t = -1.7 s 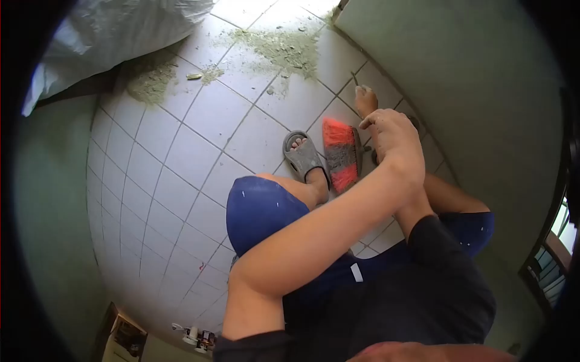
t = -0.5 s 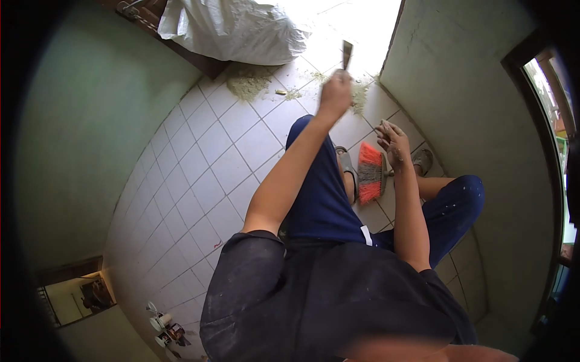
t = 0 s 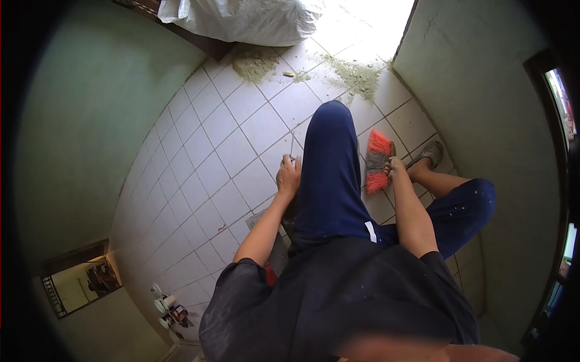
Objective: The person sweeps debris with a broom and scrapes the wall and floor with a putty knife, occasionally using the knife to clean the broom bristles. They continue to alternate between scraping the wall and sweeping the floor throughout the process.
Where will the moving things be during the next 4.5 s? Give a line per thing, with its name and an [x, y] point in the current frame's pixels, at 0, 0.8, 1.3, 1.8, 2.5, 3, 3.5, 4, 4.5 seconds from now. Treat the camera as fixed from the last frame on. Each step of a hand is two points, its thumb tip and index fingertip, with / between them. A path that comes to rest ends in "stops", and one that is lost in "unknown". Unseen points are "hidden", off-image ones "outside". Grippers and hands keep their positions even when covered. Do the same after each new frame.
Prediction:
red and gray broom head: [380, 162] [382, 158] [382, 144] [390, 126] [323, 134] [316, 151] [325, 102] [345, 117] [292, 145]
putty knife with wooden handle: [293, 157] [295, 175] [299, 169] [255, 154] [237, 68] [215, 100] [228, 81] [241, 78] [237, 80]
small wooden stool: [264, 226] [269, 210] [266, 217] [339, 203] [318, 213] stops
left hand: [298, 157]/[290, 159] [301, 174]/[293, 176] [304, 172]/[297, 174] [268, 163]/[264, 168] [239, 73]/[249, 81] [218, 102]/[230, 112] [232, 86]/[240, 95] [245, 83]/[252, 96] [240, 86]/[248, 99]
right hand: [389, 159]/[388, 160] [385, 165]/[392, 178] [389, 141]/[387, 146] [397, 128]/[395, 130] [323, 139]/[332, 137] [327, 157]/[331, 150] [333, 115]/[340, 109] [355, 123]/[358, 117] [299, 147]/[307, 143]

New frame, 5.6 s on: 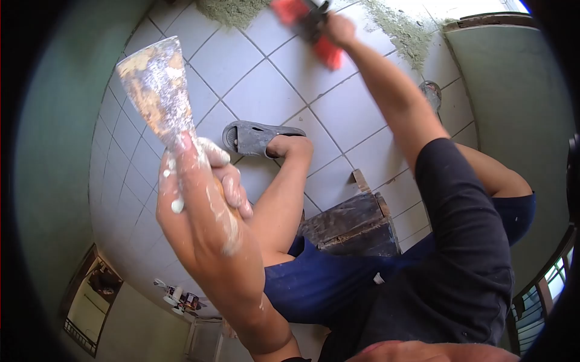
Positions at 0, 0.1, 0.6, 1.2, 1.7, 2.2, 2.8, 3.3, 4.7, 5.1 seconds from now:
red and gray broom head: [308, 27] [345, 22] [299, 120] [339, 71] [392, 80] [424, 26] [461, 136] [436, 28] [470, 76] [434, 49]
putty knife with wooden handle: [172, 127] [171, 126] [230, 83] [295, 33] [351, 29] [424, 22] [454, 59] [473, 44] [485, 50] [454, 40]
left hand: [183, 133]/[223, 166] [183, 130]/[217, 161] [292, 101]/[277, 134] [329, 70]/[334, 127] [365, 70]/[361, 125] [445, 49]/[416, 99] [461, 82]/[442, 117] [483, 57]/[472, 87] [493, 64]/[478, 94] [464, 54]/[451, 86]
right hand: [319, 25]/[328, 20] [341, 4]/[349, 1] [313, 125]/[312, 110] [355, 86]/[361, 74] [406, 82]/[409, 75] [428, 47]/[439, 41] [464, 130]/[463, 132] [431, 40]/[437, 39] [457, 81]/[456, 85] [409, 45]/[413, 50]

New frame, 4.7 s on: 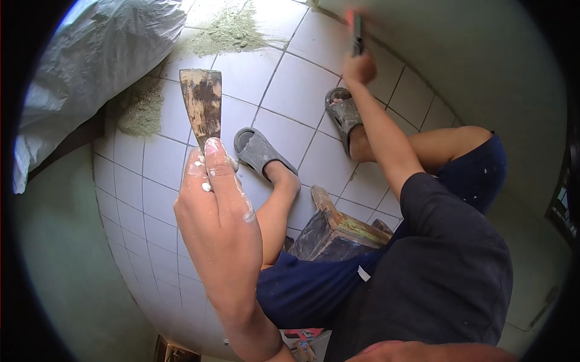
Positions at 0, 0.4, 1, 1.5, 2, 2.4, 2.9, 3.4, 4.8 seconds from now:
red and gray broom head: [356, 34] [303, 39] [269, 95] [254, 88] [277, 17] [280, 90] [367, 50] [368, 81] [368, 81]
putty knife with wooden handle: [206, 127] [196, 135] [191, 139] [192, 136] [204, 136] [212, 137] [236, 126] [306, 105] [327, 33]
left hand: [214, 142]/[230, 178] [203, 147]/[219, 180] [200, 155]/[215, 185] [200, 152]/[216, 186] [211, 154]/[220, 182] [219, 157]/[225, 180] [237, 148]/[228, 164] [310, 121]/[290, 131] [309, 125]/[289, 117]
right hand: [347, 49]/[351, 52] [283, 50]/[291, 51] [280, 89]/[276, 80] [268, 87]/[267, 79] [277, 22]/[284, 13] [296, 88]/[294, 78] [371, 62]/[374, 53] [321, 78]/[303, 95] [327, 24]/[319, 25]

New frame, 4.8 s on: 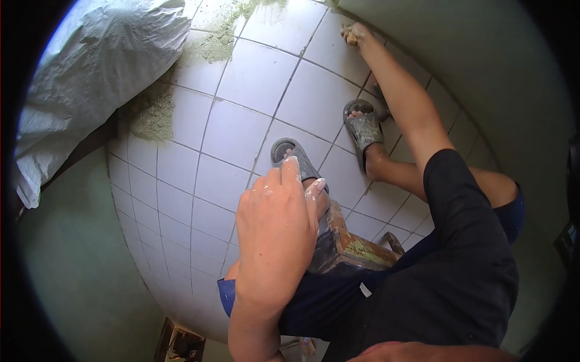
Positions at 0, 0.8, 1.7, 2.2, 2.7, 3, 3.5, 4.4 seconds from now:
putty knife with wooden handle: [350, 35] [347, 30] [310, 165] [315, 121] [267, 167] [279, 151] [267, 179] [259, 192]
left hand: [314, 188]/[294, 174] [309, 189]/[286, 178] [307, 182]/[281, 177] [344, 181]/[339, 171] [280, 193]/[307, 186] [292, 186]/[314, 165] [294, 226]/[293, 174] [278, 251]/[285, 179]
right hand: [349, 26]/[341, 27] [346, 24]/[337, 24] [306, 132]/[297, 138] [322, 149]/[335, 149] [361, 172]/[339, 112] [349, 144]/[320, 92] [354, 107]/[336, 56] [366, 117]/[339, 79]

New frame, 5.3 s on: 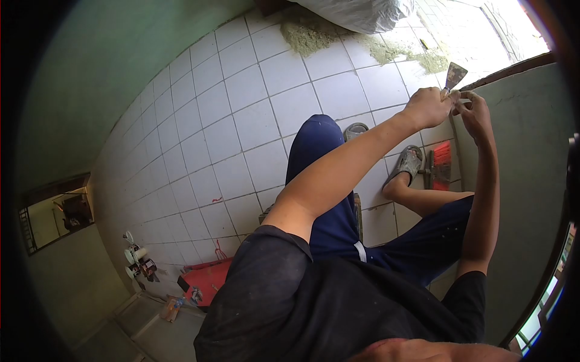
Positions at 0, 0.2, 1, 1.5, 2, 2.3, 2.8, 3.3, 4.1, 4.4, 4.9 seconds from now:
red and gray broom head: [439, 167] [439, 167] [439, 167] [439, 167] [440, 168] [444, 163] [391, 97] [283, 39] [212, 144] [213, 153] [190, 124]
putty knife with wooden handle: [451, 82] [452, 82] [429, 69] [390, 61] [359, 61] [332, 65] [301, 59] [253, 51] [214, 86] [209, 93] [244, 101]
left hand: [455, 97]/[436, 104] [450, 96]/[443, 94] [430, 82]/[418, 96] [388, 72]/[382, 92] [359, 71]/[356, 91] [332, 75]/[332, 98] [304, 66]/[309, 88] [256, 54]/[270, 68] [221, 108]/[218, 104] [217, 120]/[211, 115] [197, 129]/[190, 126]
right hand: [457, 103]/[458, 97] [456, 92]/[458, 85] [440, 69]/[427, 75] [441, 115]/[440, 115] [423, 170]/[423, 166] [428, 163]/[427, 159] [403, 80]/[406, 75] [299, 48]/[298, 42] [211, 100]/[215, 99] [210, 94]/[211, 98] [240, 98]/[241, 103]

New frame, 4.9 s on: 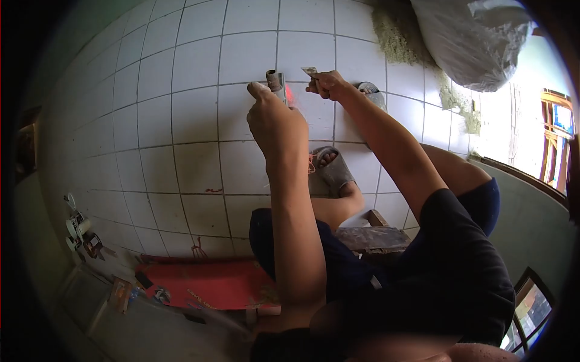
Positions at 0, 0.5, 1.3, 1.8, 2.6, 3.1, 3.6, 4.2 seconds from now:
red and gray broom head: [282, 96] [278, 89] [278, 92] [280, 92] [289, 97] [292, 106] [261, 119] [287, 122]
putty knife with wooden handle: [315, 80] [297, 63] [296, 59] [298, 60] [329, 87] [316, 125] [301, 162] [314, 120]
left hand: [284, 110]/[269, 97] [284, 105]/[265, 93] [285, 109]/[267, 98] [288, 109]/[270, 98] [285, 104]/[267, 95] [281, 98]/[262, 90] [250, 112]/[234, 103] [280, 107]/[280, 102]
right hand: [312, 72]/[310, 80] [298, 63]/[293, 63] [294, 56]/[292, 59] [299, 55]/[296, 58] [330, 81]/[327, 83] [317, 126]/[321, 131] [264, 150]/[267, 151] [319, 117]/[319, 117]

